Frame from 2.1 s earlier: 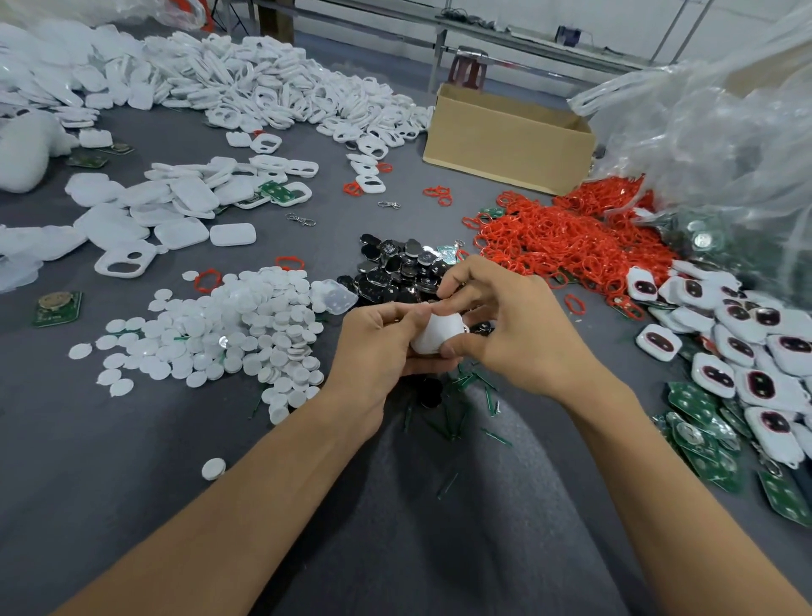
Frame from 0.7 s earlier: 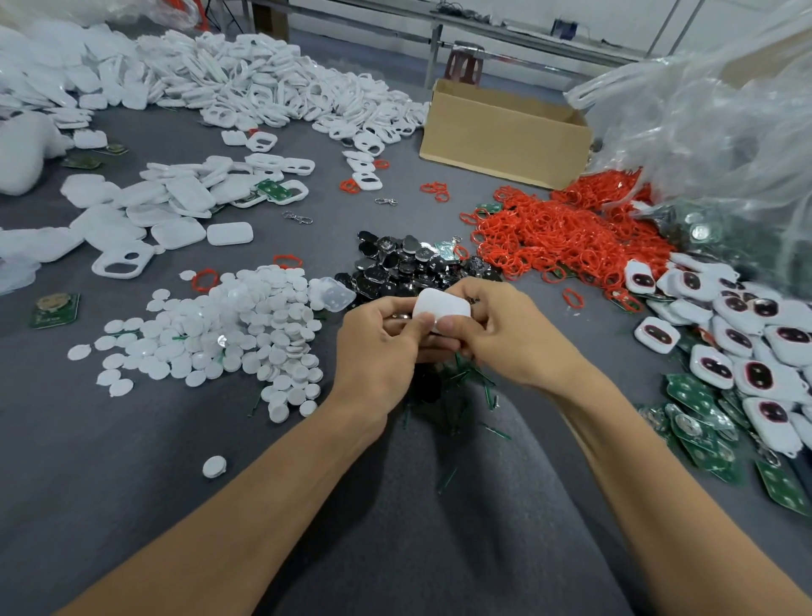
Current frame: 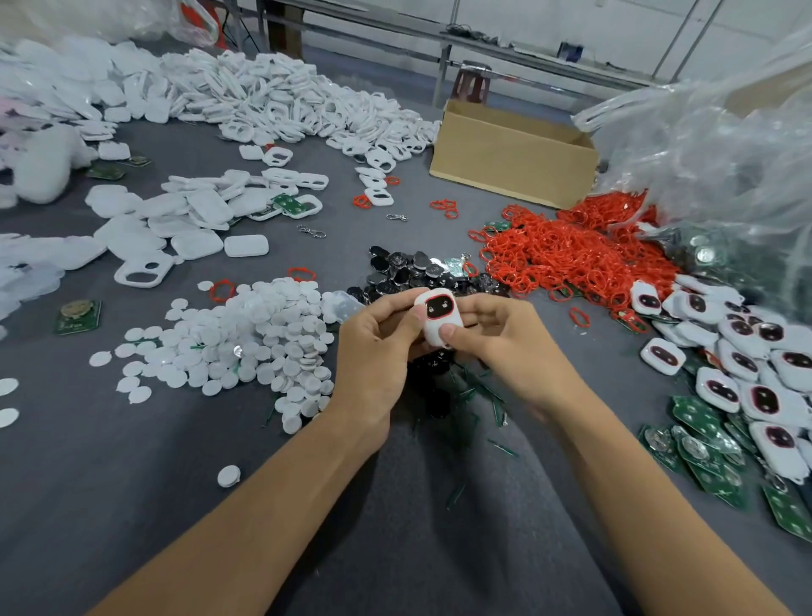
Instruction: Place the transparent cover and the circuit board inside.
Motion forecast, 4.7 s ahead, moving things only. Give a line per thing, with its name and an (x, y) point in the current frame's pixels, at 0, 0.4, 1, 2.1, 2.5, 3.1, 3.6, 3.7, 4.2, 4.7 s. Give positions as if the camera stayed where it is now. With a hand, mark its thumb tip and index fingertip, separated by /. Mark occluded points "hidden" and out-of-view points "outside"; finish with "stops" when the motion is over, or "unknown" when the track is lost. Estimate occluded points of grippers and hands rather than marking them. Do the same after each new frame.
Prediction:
assembled white device with red-rimmed black face: (440, 316) (444, 317) (442, 316) (447, 317) (449, 322) (449, 319) (452, 312) (447, 319) (460, 316) (564, 284)
left hand: (422, 310)/(434, 294) (426, 311)/(444, 285) (424, 310)/(440, 285) (472, 325)/(466, 320) (463, 326)/(461, 341) (467, 322)/(463, 337) (484, 340)/(468, 315) (489, 352)/(475, 288) (497, 365)/(483, 283) (479, 357)/(445, 250)
right hand: (441, 329)/(436, 310) (440, 331)/(427, 332) (437, 330)/(422, 324) (424, 324)/(420, 342) (430, 321)/(427, 349) (432, 320)/(427, 346) (455, 293)/(428, 343) (461, 286)/(418, 341) (476, 283)/(425, 327) (529, 293)/(553, 265)

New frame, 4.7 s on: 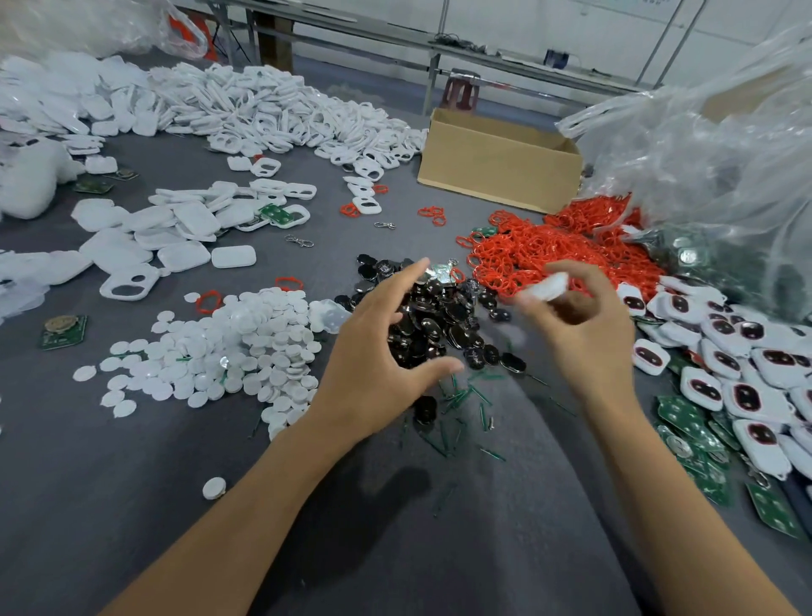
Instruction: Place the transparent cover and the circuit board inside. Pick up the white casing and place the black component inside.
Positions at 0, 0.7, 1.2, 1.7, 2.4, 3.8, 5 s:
assembled white device with red-rimmed black face: (546, 288) (551, 300) (459, 320) (444, 327) (453, 333) (746, 309) hidden
left hand: (464, 363)/(428, 257) (440, 331)/(428, 281) (443, 322)/(465, 307) (423, 316)/(447, 316) (451, 343)/(459, 329) (417, 312)/(426, 307) (218, 270)/(226, 254)
right hand: (513, 298)/(535, 270) (515, 302)/(550, 276) (442, 338)/(474, 267) (434, 343)/(433, 307) (444, 355)/(436, 314) (753, 305)/(758, 305) (514, 347)/(502, 340)

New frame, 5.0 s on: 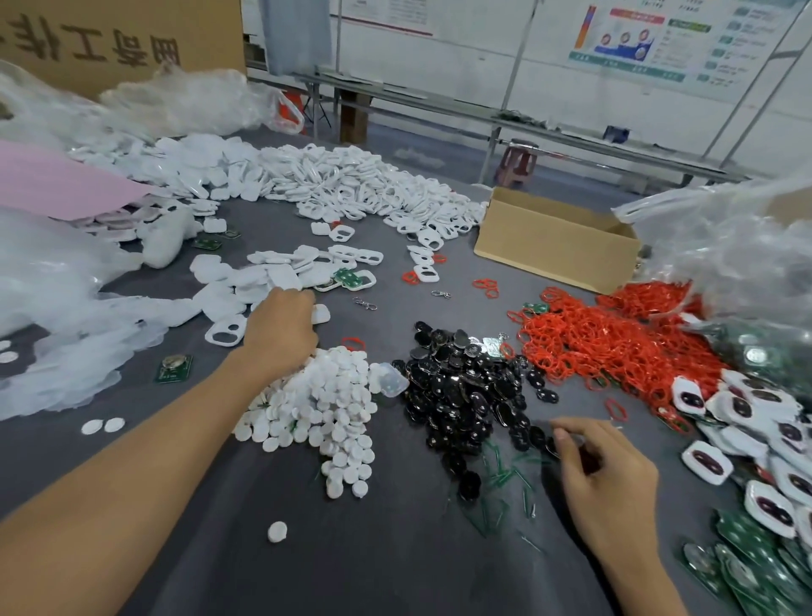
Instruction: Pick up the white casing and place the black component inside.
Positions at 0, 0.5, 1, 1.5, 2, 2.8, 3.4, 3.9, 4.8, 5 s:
white front casing with cutouts: (426, 273) (426, 273) (444, 272) (462, 271) (479, 400) (482, 444) (500, 449) (494, 447) (509, 459) (513, 454)
white back cover: (316, 314) (325, 312) (327, 317) (328, 321) stops
red oval ring: (615, 410) (615, 410) (615, 410) (615, 410) (582, 420) (522, 437) (533, 421) (533, 431) (524, 445) (520, 433)
left hand: (296, 326)/(304, 311) (322, 318)/(322, 300) (428, 269)/(429, 265) (454, 277)/(451, 277) (493, 398)/(506, 387) (528, 441)/(536, 435) (526, 433)/(540, 431) (542, 447)/(546, 437) (532, 442)/(535, 447) (528, 444)/(539, 425)
right hand: (560, 433)/(549, 426) (554, 438)/(544, 433) (563, 416)/(548, 418) (570, 422)/(581, 395) (610, 423)/(606, 423) (536, 446)/(541, 430) (535, 442)/(539, 442) (546, 447)/(548, 437) (529, 461)/(535, 440) (541, 452)/(548, 434)

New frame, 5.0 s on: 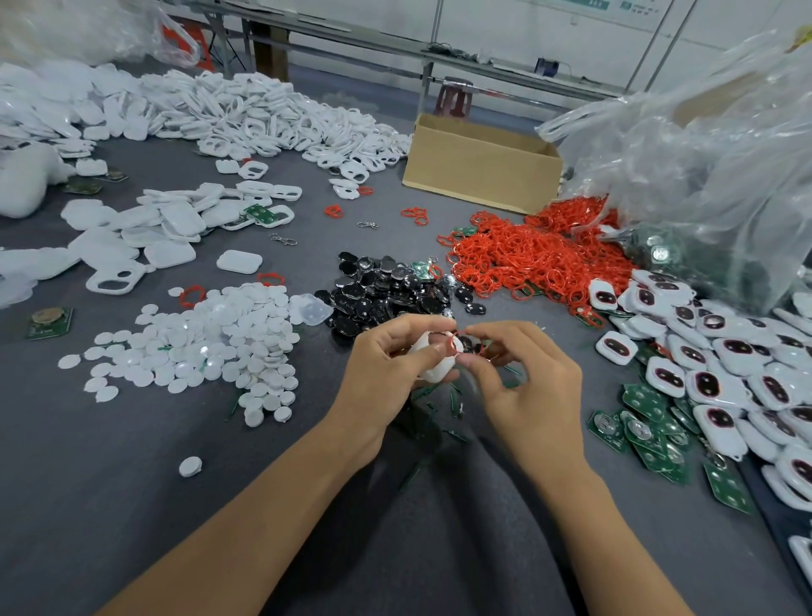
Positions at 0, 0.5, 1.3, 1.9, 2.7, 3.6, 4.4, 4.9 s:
white front casing with cutouts: (435, 357) (453, 349) (446, 356) (444, 365) (454, 356) (388, 317) (410, 327) (433, 345)
red oval ring: (450, 345) (460, 340) (457, 346) (453, 355) (458, 345) (389, 305) (413, 316) (437, 335)
left hand: (449, 346)/(458, 325) (451, 344)/(462, 318) (447, 347)/(464, 331) (444, 352)/(456, 332) (437, 343)/(461, 328) (379, 303)/(380, 284) (405, 313)/(410, 293) (428, 328)/(434, 312)
right hand: (462, 352)/(467, 332) (457, 350)/(465, 325) (447, 361)/(457, 336) (452, 367)/(452, 353) (458, 349)/(447, 341) (488, 331)/(473, 310) (475, 349)/(461, 327) (454, 347)/(464, 321)

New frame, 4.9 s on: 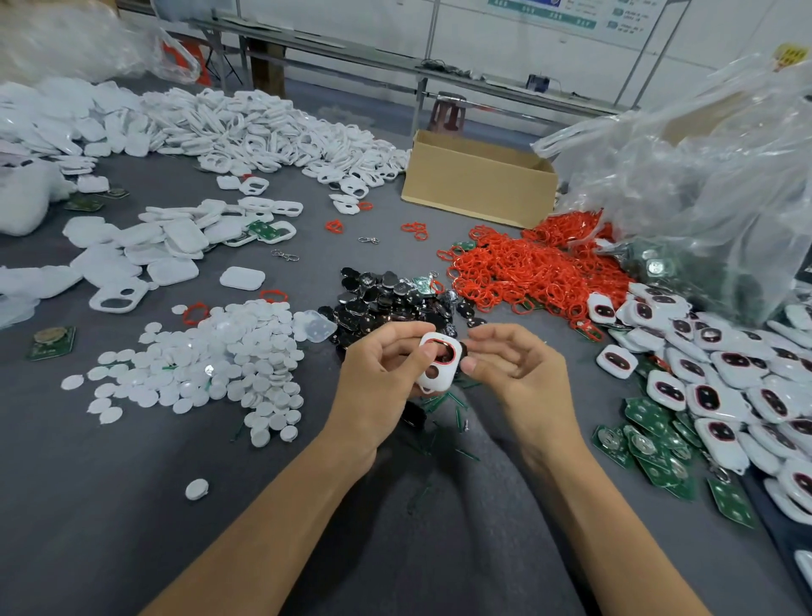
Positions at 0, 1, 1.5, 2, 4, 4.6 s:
white front casing with cutouts: (438, 362) (446, 368) (447, 371) (459, 353) (415, 358) (414, 359)
red oval ring: (441, 352) (448, 359) (448, 360) (461, 344) hidden hidden
black oval insert: (461, 352) (450, 359) (448, 360) (461, 344) (401, 349) (411, 351)
small white round button: hidden hidden hidden hidden (339, 273) (425, 372)
left hand: (433, 345)/(439, 329) (442, 360)/(445, 337) (443, 362)/(445, 335) (448, 341)/(449, 340) (408, 353)/(424, 349) (419, 353)/(434, 345)
right hand: (459, 364)/(468, 338) (453, 368)/(453, 344) (461, 366)/(453, 340) (474, 361)/(458, 342) (345, 277)/(343, 275) (444, 367)/(429, 368)

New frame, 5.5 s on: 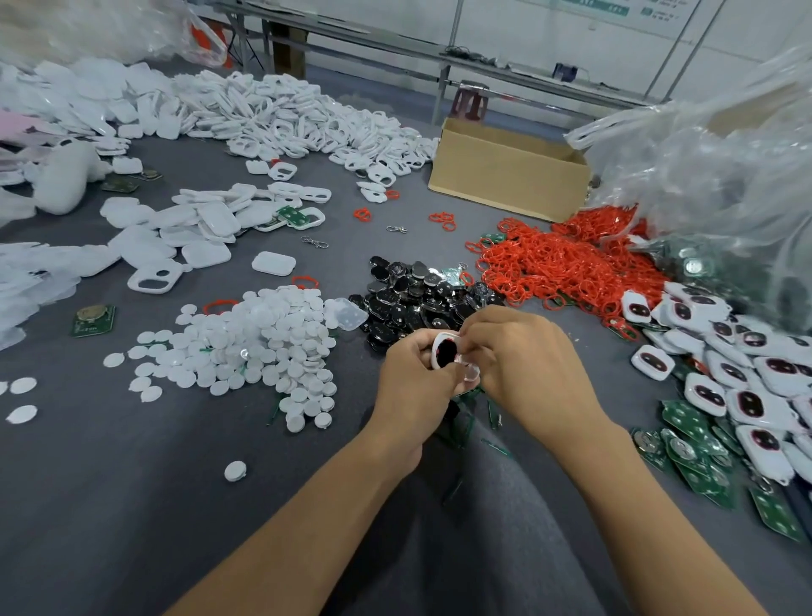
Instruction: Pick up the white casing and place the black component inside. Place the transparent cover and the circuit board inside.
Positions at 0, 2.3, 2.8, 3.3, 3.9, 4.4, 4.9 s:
white front casing with cutouts: (454, 359) hidden hidden (447, 349) (433, 335) stops
black oval insert: (445, 352) hidden hidden (435, 347) (420, 337) (419, 338) hidden
small white round button: (468, 372) hidden hidden (454, 354) hidden hidden hidden
transparent plastic cover: (344, 314) (344, 314) (348, 315) (373, 284) (438, 331) (429, 333) (427, 336)
right hand: (476, 361)/(462, 359) (331, 230)/(306, 249) (349, 316)/(341, 297) (379, 280)/(372, 270) (451, 338)/(462, 332) (443, 335)/(453, 337) (448, 331)/(453, 341)

